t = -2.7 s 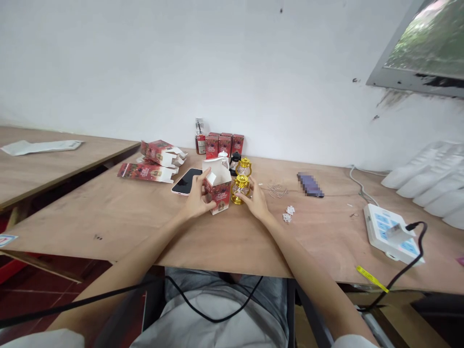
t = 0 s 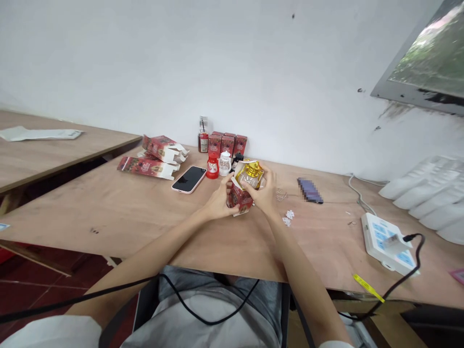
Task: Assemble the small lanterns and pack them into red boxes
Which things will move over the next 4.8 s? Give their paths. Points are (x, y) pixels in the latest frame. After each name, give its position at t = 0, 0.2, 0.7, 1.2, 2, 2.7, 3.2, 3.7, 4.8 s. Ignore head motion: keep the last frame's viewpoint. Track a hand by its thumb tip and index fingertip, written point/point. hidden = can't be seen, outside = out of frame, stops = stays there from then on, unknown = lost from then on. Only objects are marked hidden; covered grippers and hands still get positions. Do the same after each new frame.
small gold lantern: (251, 176) (249, 178) (247, 180) (246, 187) hidden hidden hidden hidden hidden
left hand: (240, 207)/(235, 173) (240, 208)/(234, 172) (239, 208)/(237, 172) (236, 207)/(242, 180) (240, 203)/(240, 184) (237, 201)/(232, 172) (236, 198)/(237, 172) (235, 197)/(239, 175) (235, 200)/(241, 181)
right hand: (243, 182)/(258, 164) (242, 181)/(253, 169) (243, 181)/(248, 179) (264, 173)/(260, 167) (254, 180)/(242, 178) (251, 183)/(245, 178) (250, 179)/(245, 175) unknown

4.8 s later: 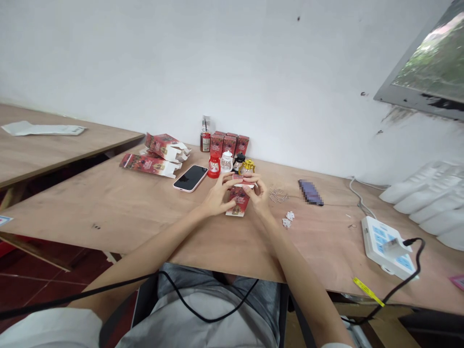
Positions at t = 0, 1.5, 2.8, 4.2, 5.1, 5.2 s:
red cardboard box: (238, 198) (237, 192) (241, 146) stops
small gold lantern: (248, 168) (248, 168) (248, 168) (221, 182) (225, 189) (226, 189)
left hand: (236, 200)/(242, 181) (236, 195)/(229, 168) (231, 204)/(232, 196) (227, 182)/(221, 175) (230, 195)/(227, 184) (229, 195)/(226, 183)
right hand: (245, 185)/(244, 182) (236, 192)/(243, 176) (243, 145)/(249, 138) (243, 200)/(252, 190) (244, 195)/(240, 192) (244, 196)/(240, 191)

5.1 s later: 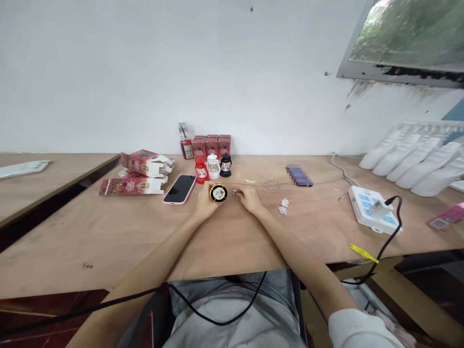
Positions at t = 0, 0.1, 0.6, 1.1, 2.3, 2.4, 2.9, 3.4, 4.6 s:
silver button battery: (236, 191) (235, 192) (237, 185) (224, 198) hidden hidden hidden hidden hidden
silver button battery: hidden hidden hidden hidden hidden hidden (232, 189) (224, 196) hidden
right hand: (238, 194)/(233, 192) (238, 195)/(233, 191) (236, 187)/(235, 187) (226, 199)/(222, 200) (237, 196)/(234, 192) (238, 196)/(233, 193) (233, 190)/(232, 187) (226, 196)/(225, 197) (245, 195)/(238, 189)

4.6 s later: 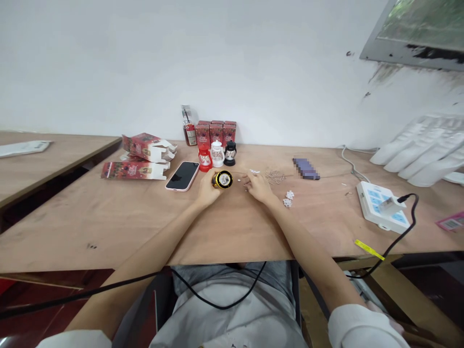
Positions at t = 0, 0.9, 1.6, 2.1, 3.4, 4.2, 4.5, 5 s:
small gold lantern: (222, 179) (225, 182) (225, 184) (226, 186) (223, 181) (228, 188) stops
left hand: (227, 186)/(224, 175) (227, 189)/(229, 178) (226, 188)/(231, 178) (225, 188)/(231, 180) (224, 186)/(225, 175) (233, 194)/(233, 183) stops
right hand: (249, 185)/(242, 179) (231, 183)/(230, 183) (230, 184)/(230, 181) (227, 186)/(232, 177) (270, 181)/(266, 180) (234, 184)/(233, 182) (231, 188)/(233, 187) (232, 187)/(234, 186)

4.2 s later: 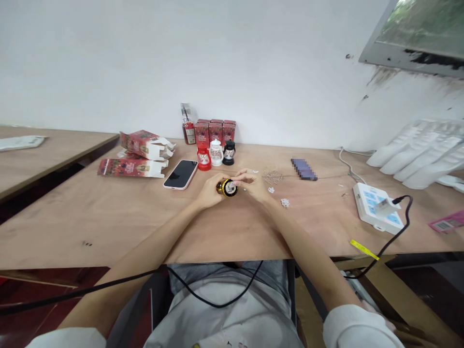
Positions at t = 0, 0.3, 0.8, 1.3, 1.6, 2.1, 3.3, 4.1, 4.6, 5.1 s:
white battery cover: (233, 181) (231, 186) (230, 186) (229, 187) (229, 187) (229, 189) (229, 191) (228, 191) (227, 187) (228, 184)
left hand: (231, 193)/(232, 182) (232, 193)/(233, 183) (232, 194)/(232, 184) (232, 193)/(231, 182) (231, 193)/(232, 182) (230, 192)/(231, 183) (226, 190)/(232, 184) (224, 189)/(231, 183) (225, 191)/(228, 175) (223, 187)/(225, 173)
right hand: (233, 184)/(232, 181) (229, 187)/(231, 186) (230, 186)/(233, 186) (229, 185)/(231, 186) (228, 185)/(231, 186) (227, 188)/(231, 183) (228, 189)/(232, 191) (226, 187)/(231, 183) (227, 188)/(225, 179) (230, 185)/(226, 177)

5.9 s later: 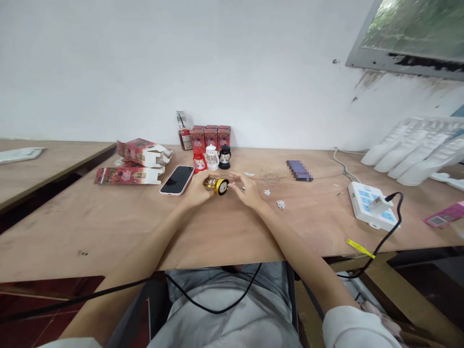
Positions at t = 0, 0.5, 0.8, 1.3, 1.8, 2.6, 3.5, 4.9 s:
small gold lantern: (216, 185) (214, 183) (214, 182) (214, 182) (213, 182) (211, 179) (211, 181) (200, 171)
white battery cover: (223, 187) (222, 184) (223, 184) (223, 184) (221, 183) (219, 180) (221, 183) (200, 164)
small plastic pull tab: hidden (247, 174) (247, 174) (245, 174) (246, 174) (224, 181) (221, 186) hidden
left hand: (216, 189)/(219, 178) (213, 186)/(217, 175) (214, 187)/(217, 175) (214, 186)/(217, 176) (213, 186)/(217, 175) (216, 184)/(212, 172) (212, 185)/(216, 177) (211, 174)/(198, 162)
right hand: (230, 185)/(229, 175) (250, 178)/(248, 171) (251, 179)/(246, 172) (252, 180)/(244, 175) (250, 179)/(245, 172) (230, 184)/(220, 181) (223, 191)/(217, 192) (251, 175)/(251, 173)

